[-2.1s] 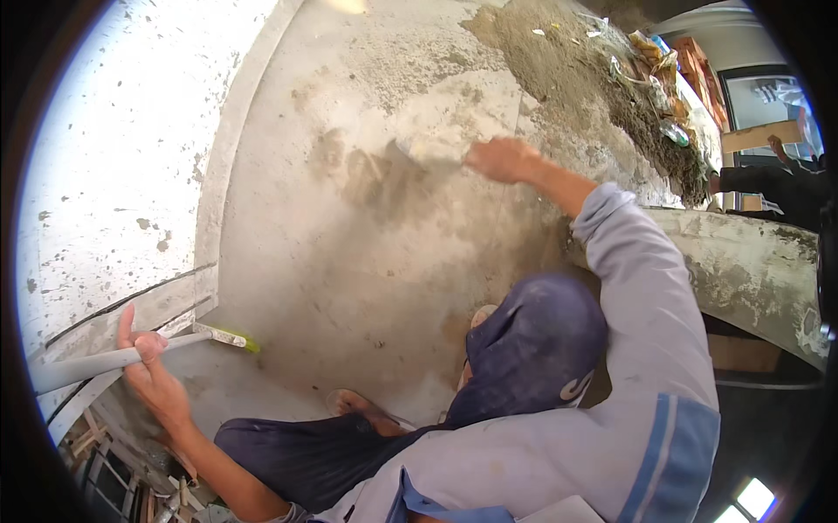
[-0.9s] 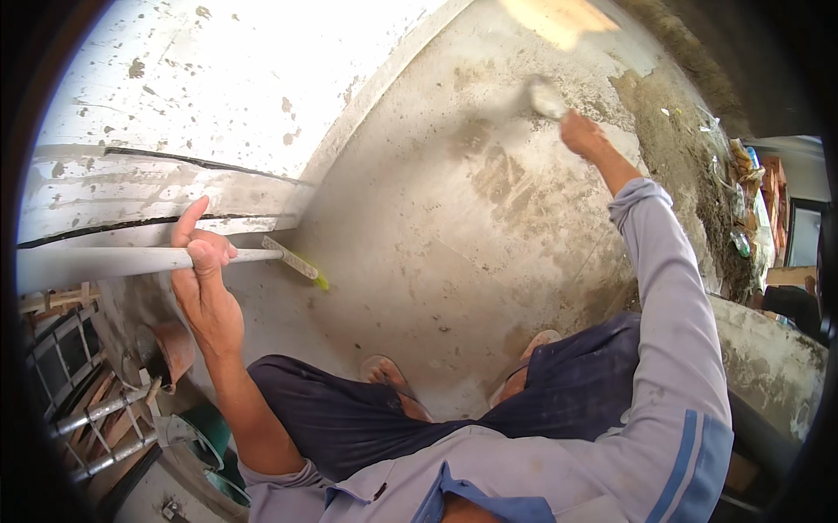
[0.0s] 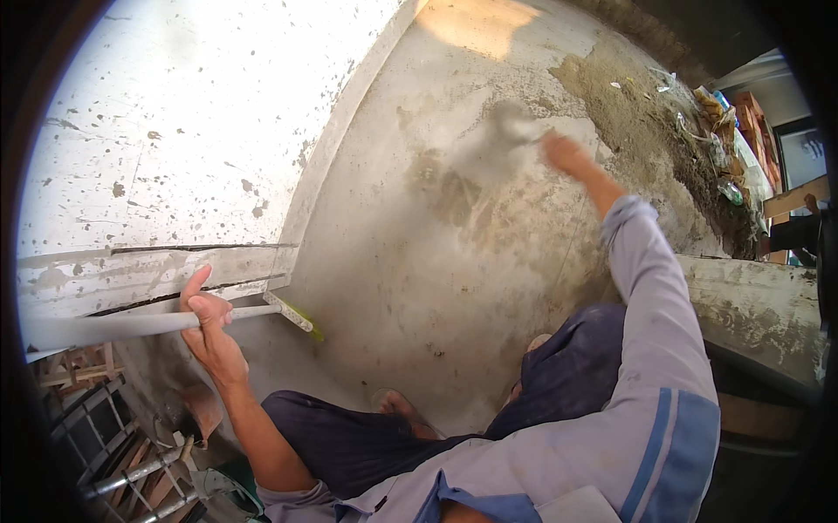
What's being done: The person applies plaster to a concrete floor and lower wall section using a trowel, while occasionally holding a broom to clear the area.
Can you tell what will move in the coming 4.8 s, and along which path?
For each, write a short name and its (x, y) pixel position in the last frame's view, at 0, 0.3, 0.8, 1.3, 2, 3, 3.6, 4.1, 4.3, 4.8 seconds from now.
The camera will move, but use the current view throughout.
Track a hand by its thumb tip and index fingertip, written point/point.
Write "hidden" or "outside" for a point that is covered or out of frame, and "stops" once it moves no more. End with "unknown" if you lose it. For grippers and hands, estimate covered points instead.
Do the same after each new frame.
broom with white handle and green bristles: (203, 318) (217, 286) (592, 91) (554, 169) (274, 285) (187, 486) (198, 479) (197, 485) (198, 482) (182, 470)
pointed trowel with wooden handle: (521, 133) (512, 138) (638, 222) (638, 235) (511, 240) (366, 312) (324, 274) (323, 269) (309, 402) (294, 360)
left hand: (190, 295)/(208, 269) (171, 270)/(194, 241) outside (616, 55)/(581, 82) (210, 117)/(237, 176) (142, 482)/(149, 461) (167, 500)/(167, 472) (183, 521)/(174, 486) (179, 503)/(178, 478) (162, 468)/(168, 455)
right hand: (547, 150)/(546, 145) (534, 172)/(535, 165) (641, 254)/(627, 256) (630, 269)/(617, 272) (575, 240)/(576, 231) (441, 261)/(443, 245) (384, 249)/(393, 234) (378, 246)/(387, 234) (384, 357)/(374, 343) (359, 302)/(357, 288)

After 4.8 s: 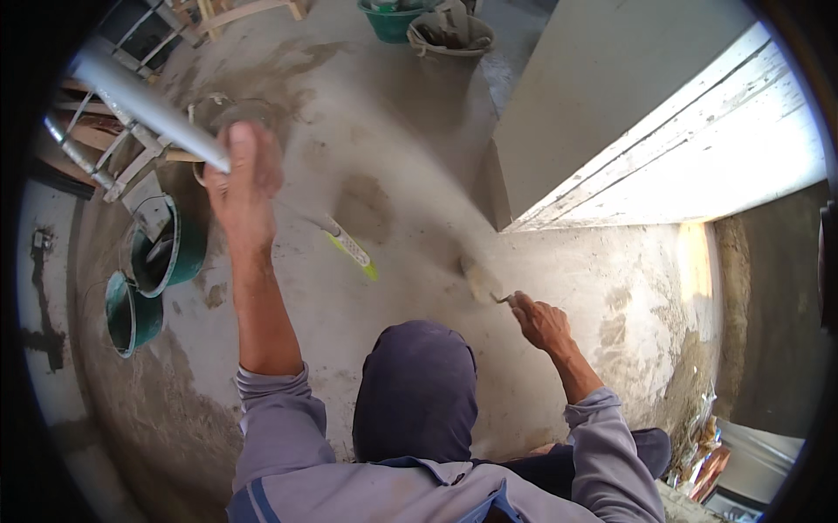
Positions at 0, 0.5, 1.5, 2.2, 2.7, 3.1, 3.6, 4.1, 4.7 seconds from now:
broom with white handle and green bristles: (249, 177) (373, 105) (376, 115) (248, 265) (224, 245) (494, 275) (658, 306) (648, 269) (648, 276)
pointed trowel with wooden handle: (487, 288) (561, 290) (560, 330) (309, 181) (412, 203) (525, 235) hidden hidden hidden
putty knife with dark green handle: hidden hidden hidden hidden hidden (662, 335) (586, 400) (601, 395) (599, 404)
left hand: (235, 126)/(265, 137) (396, 78)/(401, 82) (385, 92)/(397, 90) (258, 239)/(284, 228) (220, 213)/(252, 191) (439, 182)/(510, 181) (691, 277)/(672, 274) (684, 254)/(669, 230) (675, 261)/(659, 246)
right hand: (527, 309)/(529, 299) (587, 332)/(595, 325) (569, 418)/(586, 390) (381, 133)/(381, 138) (397, 192)/(404, 192) (655, 351)/(652, 336) (571, 426)/(578, 413) (596, 412)/(600, 398) (597, 416)/(604, 399)

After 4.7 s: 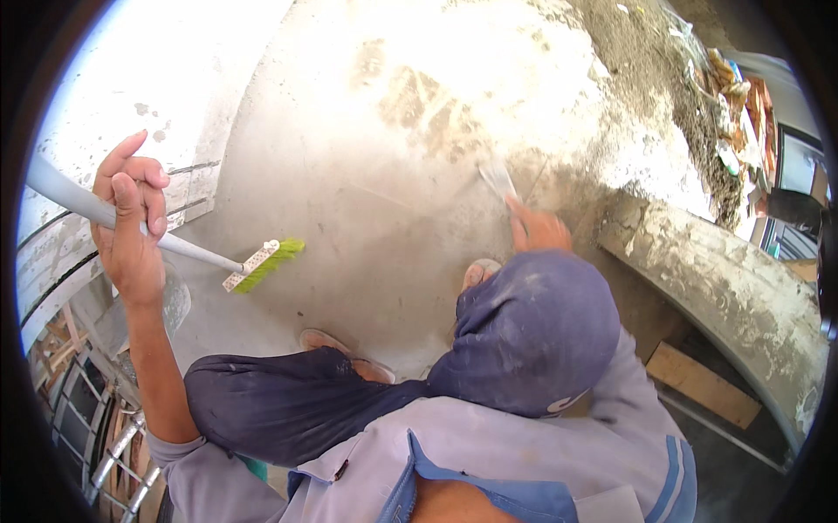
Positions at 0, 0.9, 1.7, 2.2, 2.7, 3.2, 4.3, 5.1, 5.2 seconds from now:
broom with white handle and green bristles: (144, 230) (143, 254) (139, 292) (139, 284) (148, 272) (161, 263) (160, 272) (166, 462) (163, 448)
putty knife with dark green handle: (504, 187) (493, 145) (469, 143) (468, 128) (442, 95) (439, 86) (438, 116) (171, 323) (143, 329)
left hand: (120, 169)/(147, 133) (127, 205)/(155, 165) (134, 250)/(159, 210) (136, 244)/(162, 206) (146, 238)/(176, 198) (160, 234)/(190, 195) (173, 244)/(203, 211) (144, 458)/(143, 434) (142, 440)/(142, 420)
right hand: (516, 203)/(505, 175) (512, 170)/(498, 150) (488, 157)/(474, 135) (485, 142)/(473, 124) (471, 121)/(456, 105) (466, 110)/(456, 95) (459, 140)/(446, 120) (171, 318)/(166, 304) (141, 322)/(137, 308)

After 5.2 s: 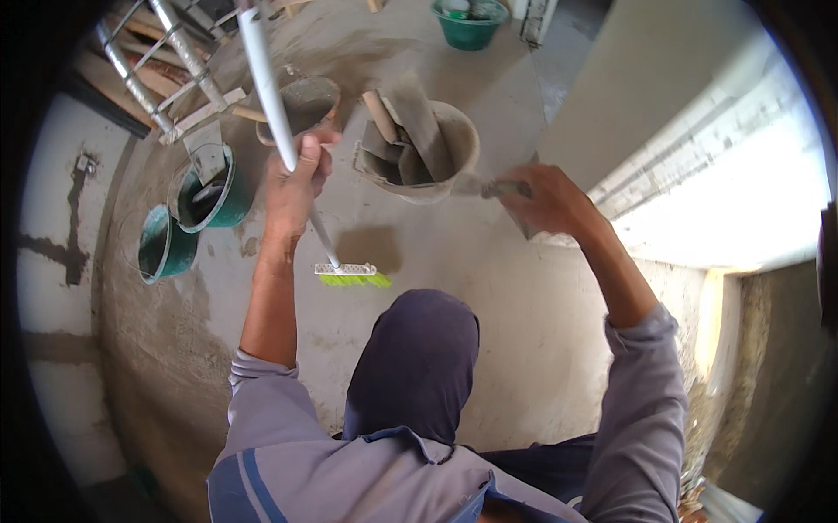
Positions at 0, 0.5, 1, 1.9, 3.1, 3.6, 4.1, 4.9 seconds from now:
broom with white handle and green bristles: (293, 170) (361, 107) (390, 120) (274, 124) (670, 312) (673, 296) (673, 286) (669, 291)
putty knife with dark green handle: (484, 188) (423, 112) hidden hidden hidden hidden hidden hidden
wide rusty scraper: hidden hidden hidden hidden (582, 431) (607, 400) (602, 415) (633, 372)
left hand: (316, 131)/(340, 138) (378, 91)/(380, 100) (402, 118)/(397, 108) (301, 121)/(304, 106) (715, 299)/(695, 295) (711, 284)/(694, 283) (706, 280)/(691, 270) (696, 281)/(677, 278)
right hand: (513, 201)/(508, 186) (421, 110)/(417, 100) (512, 192)/(505, 179) (539, 423)/(544, 415) (571, 455)/(583, 443) (598, 425)/(603, 414) (601, 432)/(608, 420) (626, 390)/(625, 383)

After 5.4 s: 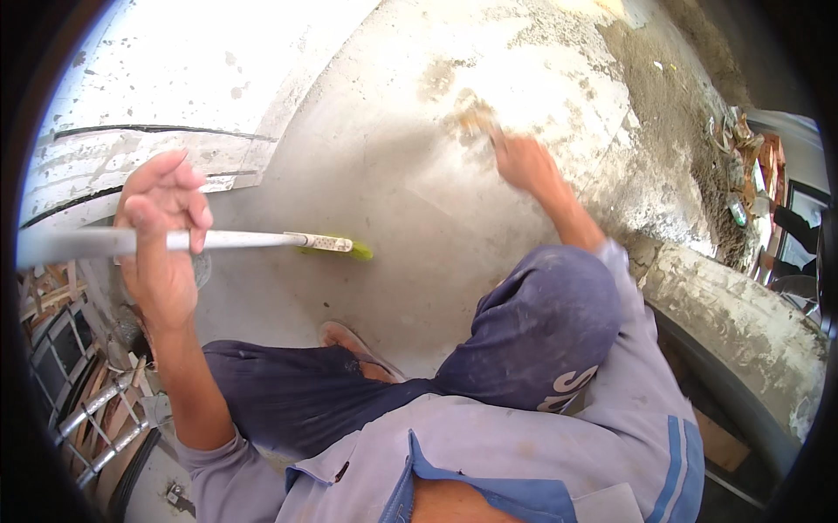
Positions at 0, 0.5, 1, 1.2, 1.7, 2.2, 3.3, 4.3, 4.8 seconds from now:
broom with white handle and green bristles: (170, 241) (165, 237) (168, 237) (161, 236) (152, 258) (155, 254) (145, 268) (165, 214) (224, 155)
wide rusty scraper: (481, 124) (498, 150) (491, 144) (487, 137) (491, 144) (462, 117) (441, 73) (587, 254) (558, 321)
left hand: (121, 213)/(172, 159) (121, 194)/(176, 148) (123, 190)/(174, 142) (125, 194)/(178, 145) (111, 219)/(162, 167) (117, 215)/(171, 164) (113, 243)/(162, 186) (125, 166)/(167, 128) (223, 89)/(249, 75)
right hand: (506, 153)/(493, 133) (519, 172)/(510, 156) (517, 169)/(508, 155) (516, 165)/(505, 153) (521, 166)/(509, 151) (486, 143)/(477, 127) (469, 98)/(466, 96) (584, 279)/(584, 265) (552, 353)/(556, 337)

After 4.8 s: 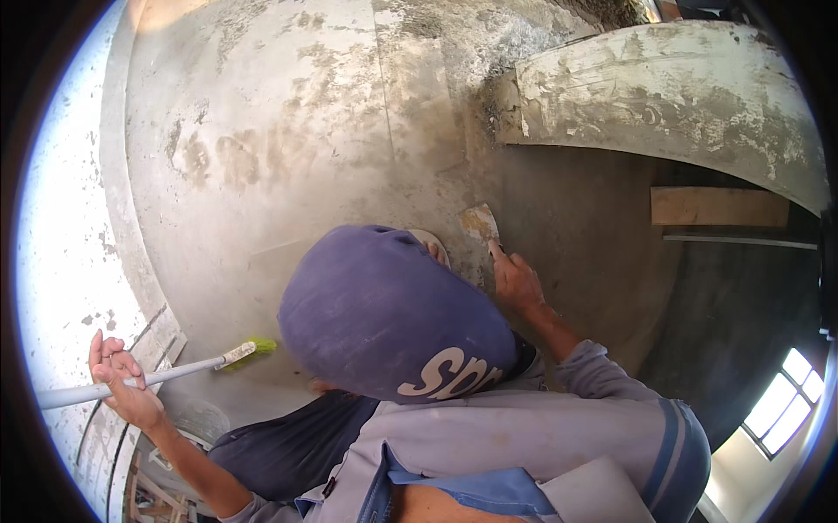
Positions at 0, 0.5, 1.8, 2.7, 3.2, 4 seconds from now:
broom with white handle and green bristles: (128, 383) (149, 349) (145, 385) (148, 396) (147, 391) (146, 382)
wide rusty scraper: (483, 228) (461, 111) (466, 48) (455, 207) (458, 157) (452, 132)
left hand: (93, 366)/(97, 329) (133, 318)/(142, 289) (120, 363)/(129, 326) (125, 372)/(134, 340) (126, 368)/(132, 332) (125, 357)/(137, 323)
right hand: (501, 263)/(495, 242) (479, 144)/(473, 122) (470, 80)/(471, 66) (478, 242)/(469, 226) (477, 180)/(466, 164) (466, 166)/(460, 151)

